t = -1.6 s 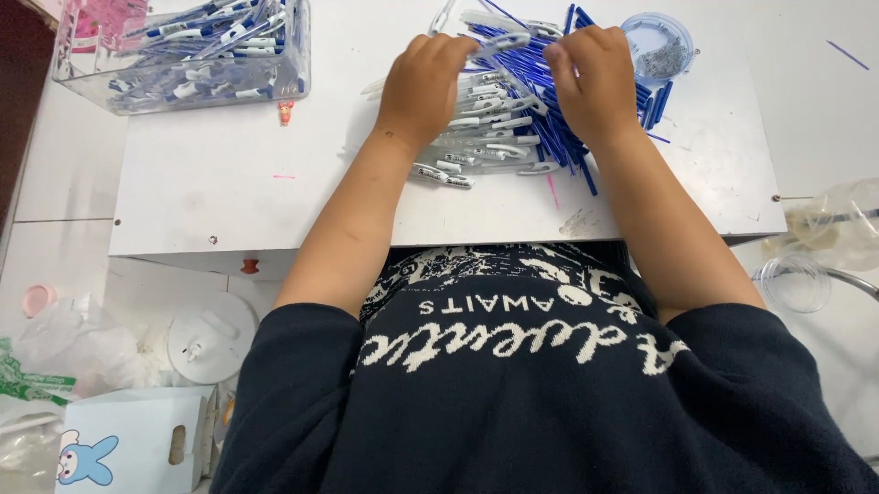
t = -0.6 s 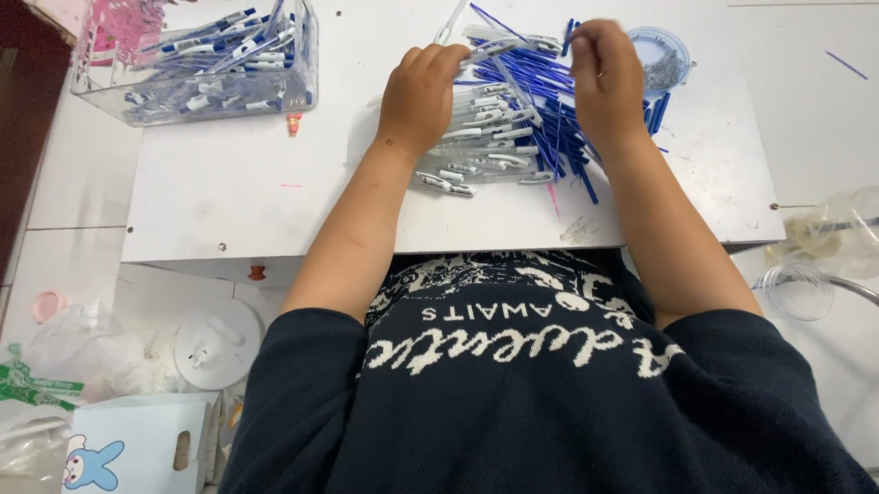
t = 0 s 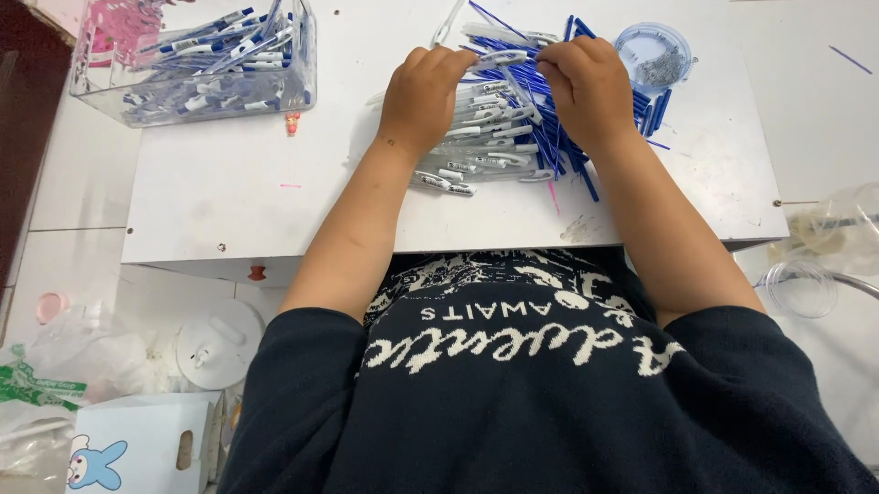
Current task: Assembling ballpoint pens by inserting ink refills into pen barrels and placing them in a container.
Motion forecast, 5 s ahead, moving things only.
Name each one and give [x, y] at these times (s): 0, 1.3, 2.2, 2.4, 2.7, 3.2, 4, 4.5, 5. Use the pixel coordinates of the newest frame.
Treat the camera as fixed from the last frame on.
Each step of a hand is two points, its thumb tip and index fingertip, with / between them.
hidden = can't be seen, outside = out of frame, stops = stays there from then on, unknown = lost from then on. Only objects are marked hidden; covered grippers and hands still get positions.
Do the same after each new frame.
clear pen barrel with white clip: [492, 59] [470, 33] [487, 47] [486, 50] [491, 54] [504, 66] [510, 68] hidden hidden
dark blue pen plunger: hidden [617, 87] [617, 83] [615, 86] [582, 54] [549, 63] [557, 61] hidden hidden
left hand: [441, 79]/[475, 60] [433, 68]/[454, 53] [445, 74]/[467, 64] [448, 75]/[468, 63] [447, 80]/[475, 63] [457, 87]/[487, 67] [471, 85]/[493, 69] [248, 30]/[243, 13] [416, 75]/[408, 52]
right hand: [546, 61]/[540, 58] [608, 92]/[604, 91] [605, 89]/[607, 89] [602, 94]/[606, 89] [585, 61]/[587, 53] [558, 65]/[550, 62] [551, 72]/[546, 58] [663, 34]/[673, 4] [672, 31]/[671, 35]

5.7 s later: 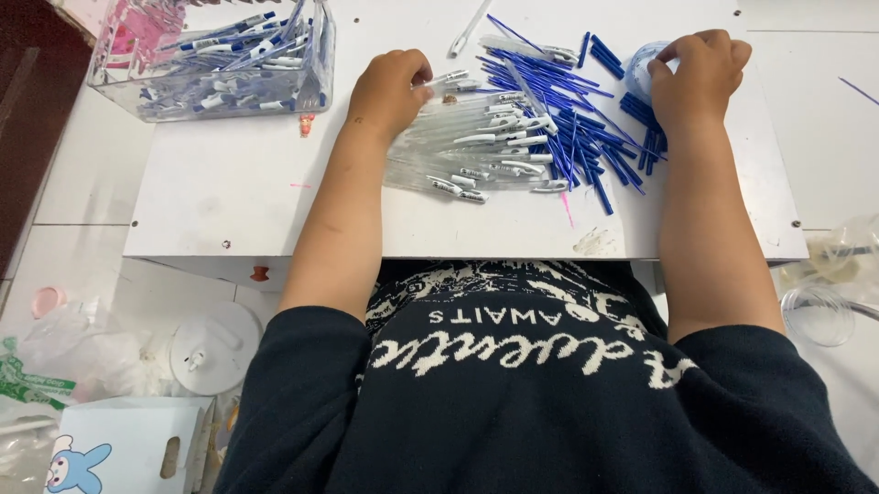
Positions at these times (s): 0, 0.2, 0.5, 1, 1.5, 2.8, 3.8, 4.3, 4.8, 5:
clear pen barrel with white clip: [442, 80] [451, 68] [488, 76] [500, 80] [500, 87] [484, 65] [483, 65] [495, 70] [510, 86] [518, 86]
thin blue ink refill: hidden hidden hidden hidden hidden [550, 91] [565, 51] [563, 59] [561, 76] [559, 81]
left hand: [425, 90]/[425, 82] [429, 72]/[429, 73] [465, 75]/[469, 81] [472, 82]/[480, 86] [476, 87]/[486, 87] [463, 72]/[467, 76] [462, 70]/[465, 74] [467, 76]/[471, 82] [485, 91]/[489, 89] [491, 94]/[492, 89]
right hand: [653, 62]/[659, 60] [647, 47]/[644, 50] [573, 66]/[567, 71] [562, 73]/[557, 79] [560, 77]/[555, 79] [558, 97]/[559, 90] [631, 43]/[622, 48] [617, 49]/[609, 56] [602, 57]/[596, 65] [579, 70]/[576, 78]

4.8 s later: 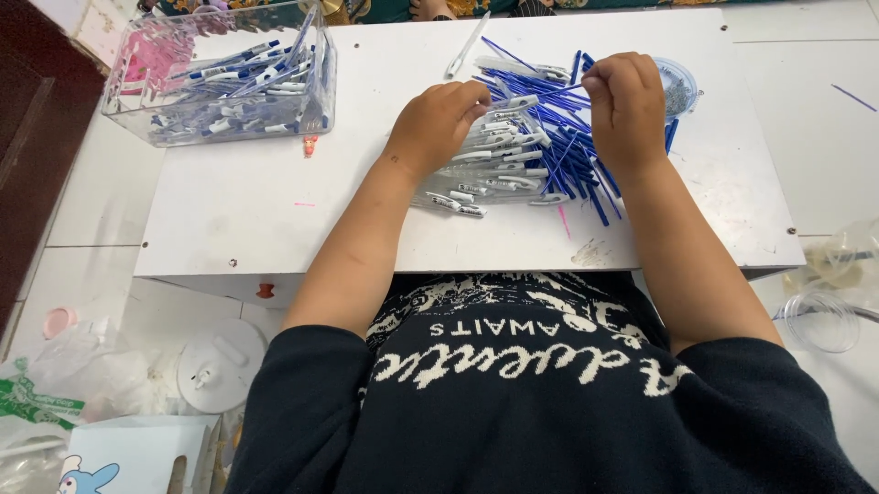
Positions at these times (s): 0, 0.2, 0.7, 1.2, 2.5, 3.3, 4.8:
clear pen barrel with white clip: [504, 104] [512, 105] [523, 119] [518, 121] [521, 121] hidden hidden
clear pen barrel with white clip: hidden hidden hidden hidden hidden [431, 111] [508, 103]
dark blue pen plunger: hidden hidden [617, 117] [606, 110] [544, 120] hidden hidden
left hand: [482, 109]/[486, 107] [487, 111]/[489, 106] [494, 123]/[498, 131] [502, 126]/[497, 125] [507, 125]/[505, 122] [334, 57]/[343, 36] [468, 109]/[479, 110]
right hand: [594, 74]/[588, 81] [572, 86]/[569, 94] [590, 128]/[594, 125] [599, 109]/[601, 115] [543, 113]/[529, 95] [611, 65]/[610, 73] [588, 88]/[585, 82]

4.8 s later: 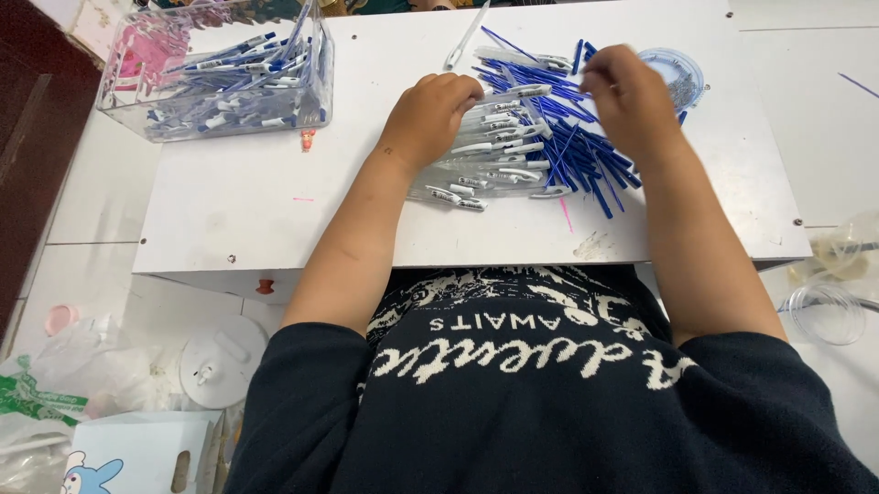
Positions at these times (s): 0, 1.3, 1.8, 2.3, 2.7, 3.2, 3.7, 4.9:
clear pen barrel with white clip: [508, 95] [508, 79] [506, 79] [501, 73] [501, 82] [515, 101] [497, 61] [511, 87]
thin blue ink refill: hidden hidden [570, 115] [572, 123] [554, 83] [537, 100] [522, 47] hidden
left hand: [467, 101]/[479, 102] [466, 98]/[476, 98] [467, 95]/[476, 95] [465, 91]/[473, 90] [461, 91]/[472, 88] [477, 99]/[486, 103] [458, 87]/[465, 87] [471, 96]/[481, 95]
right hand: [589, 78]/[586, 73] [546, 116]/[550, 118] [563, 89]/[562, 97] [574, 83]/[569, 90] [568, 90]/[568, 95] [573, 83]/[572, 42] [585, 130]/[588, 130] [581, 78]/[575, 73]

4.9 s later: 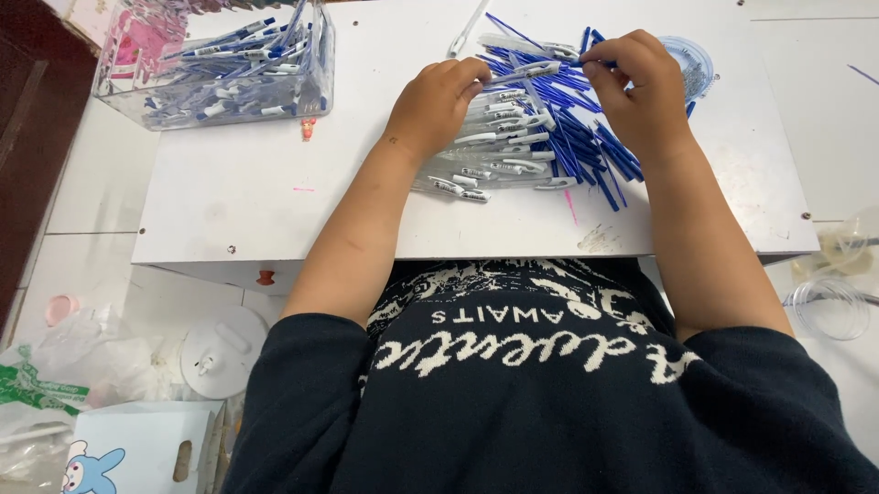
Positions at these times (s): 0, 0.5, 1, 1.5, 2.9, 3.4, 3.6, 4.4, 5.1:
clear pen barrel with white clip: [516, 75] [520, 79] [523, 93] [530, 80] hidden hidden hidden hidden hidden
clear pen barrel with white clip: hidden hidden hidden hidden [467, 87] [477, 94] [476, 94] [486, 78] [489, 76]
dark blue pen plunger: [577, 63] [568, 71] [562, 90] [577, 76] hidden hidden hidden hidden hidden
left hand: [475, 85]/[485, 84] [476, 91]/[487, 86] [488, 98]/[499, 93] [488, 88]/[495, 82] [445, 78]/[439, 54] [442, 100]/[451, 103] [443, 98]/[450, 103] [453, 88]/[463, 89] [458, 89]/[467, 89]
right hand: [589, 66]/[583, 60] [576, 74]/[568, 69] [565, 89]/[548, 78] [582, 69]/[582, 74] [639, 47]/[636, 51] [653, 70]/[653, 74] [651, 70]/[651, 77] [651, 64]/[673, 47] [666, 46]/[680, 82]

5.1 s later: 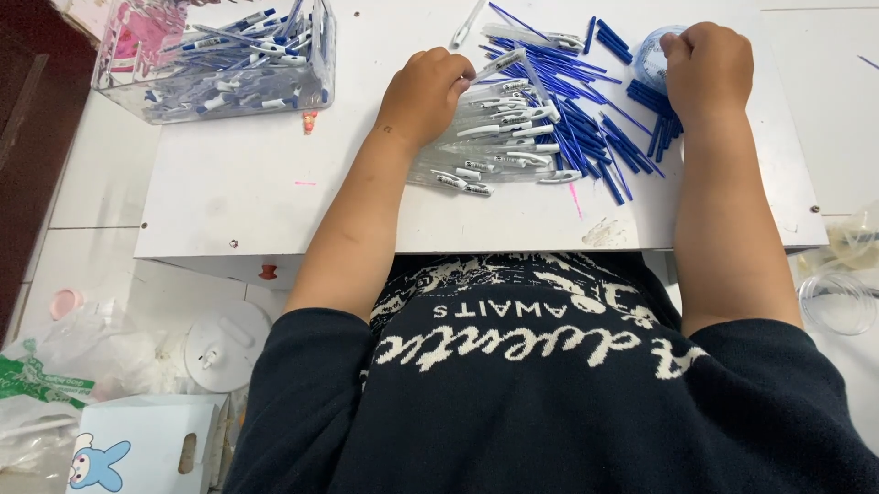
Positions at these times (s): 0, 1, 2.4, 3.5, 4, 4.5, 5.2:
clear pen barrel with white clip: [492, 67] [494, 68] [514, 75] [494, 50] [490, 48] [502, 67] [493, 48]
thin blue ink refill: hidden hidden hidden [565, 61] [572, 35] [559, 57] [497, 46]
left hand: [461, 81]/[469, 82] [465, 81]/[472, 81] [483, 85]/[493, 82] [459, 70]/[473, 68] [443, 78]/[472, 65] [446, 83]/[475, 80] [460, 69]/[471, 69]
right hand: [673, 36]/[687, 74] [674, 33]/[668, 37] [561, 67]/[556, 54] [604, 71]/[598, 81] [633, 41]/[624, 43] [594, 53]/[593, 41] [586, 98]/[585, 99]

